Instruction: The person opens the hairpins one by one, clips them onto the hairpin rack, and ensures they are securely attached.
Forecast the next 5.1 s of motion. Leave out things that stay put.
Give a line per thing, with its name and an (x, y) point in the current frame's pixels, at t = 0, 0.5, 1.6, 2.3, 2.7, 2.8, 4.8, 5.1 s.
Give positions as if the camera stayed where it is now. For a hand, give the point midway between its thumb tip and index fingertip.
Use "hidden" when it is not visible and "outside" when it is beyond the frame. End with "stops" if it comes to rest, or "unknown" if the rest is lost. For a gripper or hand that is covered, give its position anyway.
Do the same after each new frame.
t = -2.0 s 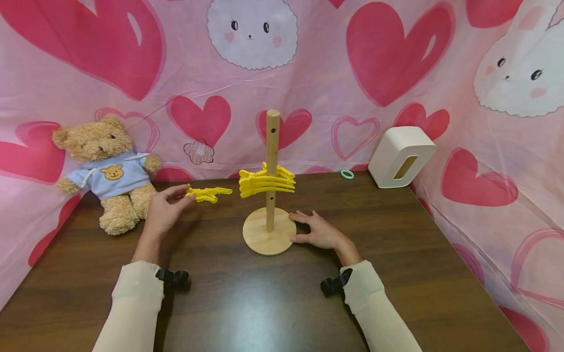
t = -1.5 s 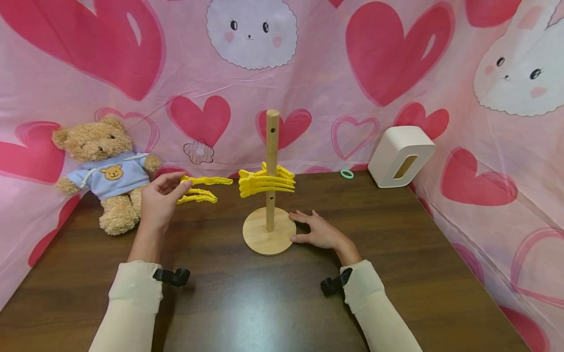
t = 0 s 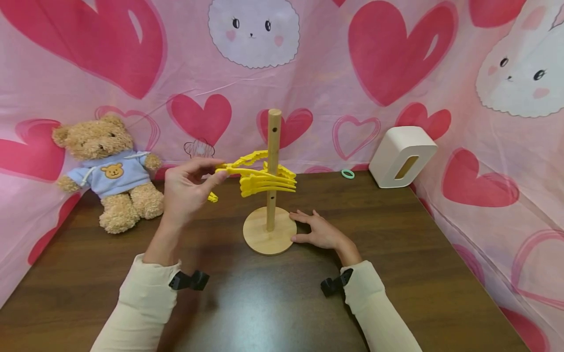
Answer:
yellow alligator hair clip: (244, 165) (259, 165) (267, 171) stops
left hand: (223, 166) (238, 167) (247, 169) (248, 171) (240, 168) (232, 165) (185, 185) (186, 186)

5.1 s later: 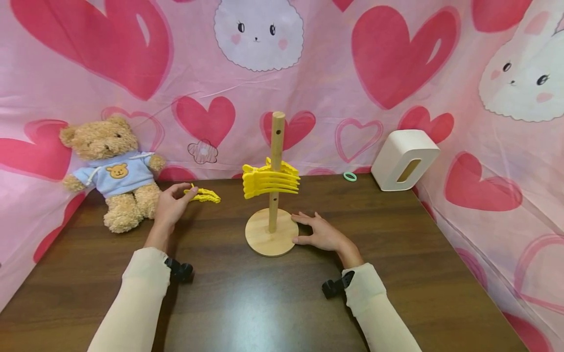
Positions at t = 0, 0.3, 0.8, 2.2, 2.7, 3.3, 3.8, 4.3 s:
yellow alligator hair clip: (202, 198) (204, 199) (203, 199) (208, 201) (208, 194) (210, 179) (205, 163) hidden
left hand: (190, 187) (192, 188) (189, 197) (194, 203) (194, 192) (195, 177) (194, 166) (202, 161)

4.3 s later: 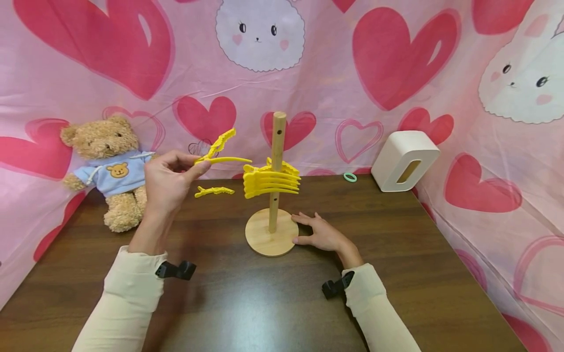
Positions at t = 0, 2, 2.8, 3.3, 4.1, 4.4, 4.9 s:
yellow alligator hair clip: (220, 153) (275, 163) stops
left hand: (203, 160) (260, 166) (254, 163) (253, 162) (251, 162) (239, 162) (214, 161)

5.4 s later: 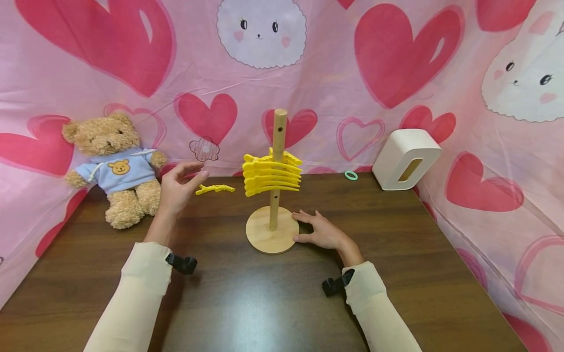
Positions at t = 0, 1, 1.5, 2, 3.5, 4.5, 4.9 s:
yellow alligator hair clip: (216, 189) (216, 189) (215, 188) (217, 188) (221, 189) (227, 161) (225, 155)
left hand: (202, 168) (201, 182) (199, 188) (199, 192) (205, 187) (204, 171) (203, 163)

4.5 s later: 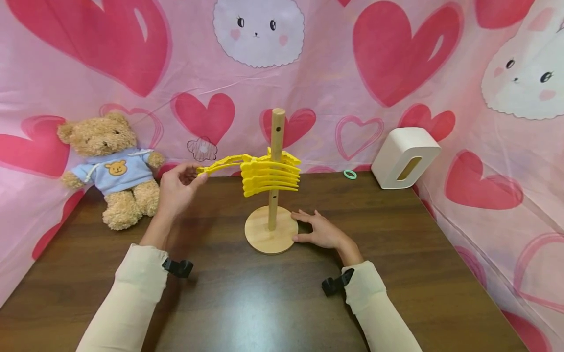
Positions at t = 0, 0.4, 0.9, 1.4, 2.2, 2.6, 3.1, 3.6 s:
yellow alligator hair clip: (223, 163) (219, 158) (223, 143) (242, 145) (268, 153) (270, 153) (270, 157) hidden
left hand: (202, 171) (201, 163) (201, 148) (219, 147) (245, 153) stops

